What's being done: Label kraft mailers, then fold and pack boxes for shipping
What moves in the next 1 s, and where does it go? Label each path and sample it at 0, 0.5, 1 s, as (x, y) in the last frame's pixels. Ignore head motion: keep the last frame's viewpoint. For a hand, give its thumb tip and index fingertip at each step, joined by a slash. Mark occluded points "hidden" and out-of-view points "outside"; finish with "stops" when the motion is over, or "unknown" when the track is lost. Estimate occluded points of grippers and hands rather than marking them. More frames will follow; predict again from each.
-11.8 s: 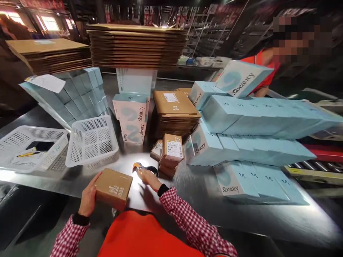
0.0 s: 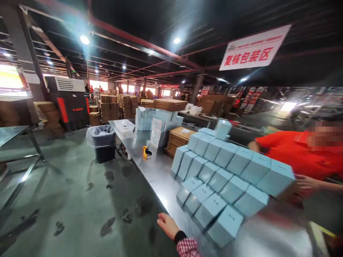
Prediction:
yellow tape dispenser: (146, 152) (140, 141) (129, 133)

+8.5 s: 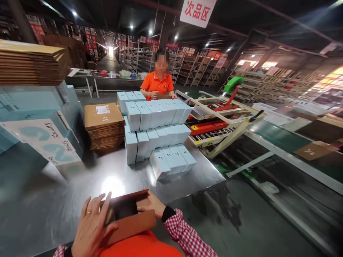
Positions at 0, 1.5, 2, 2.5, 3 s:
large kraft box with shipping label: (126, 216) (132, 200) (131, 202) (130, 204) (128, 205)
left hand: (115, 218)/(114, 195) (111, 232)/(105, 229) (117, 248)/(110, 243) (113, 251)/(106, 245) (111, 255)/(103, 248)
right hand: (139, 211)/(140, 196) (154, 178)/(148, 171) (150, 186)/(142, 176) (148, 188)/(140, 177) (147, 189)/(138, 178)

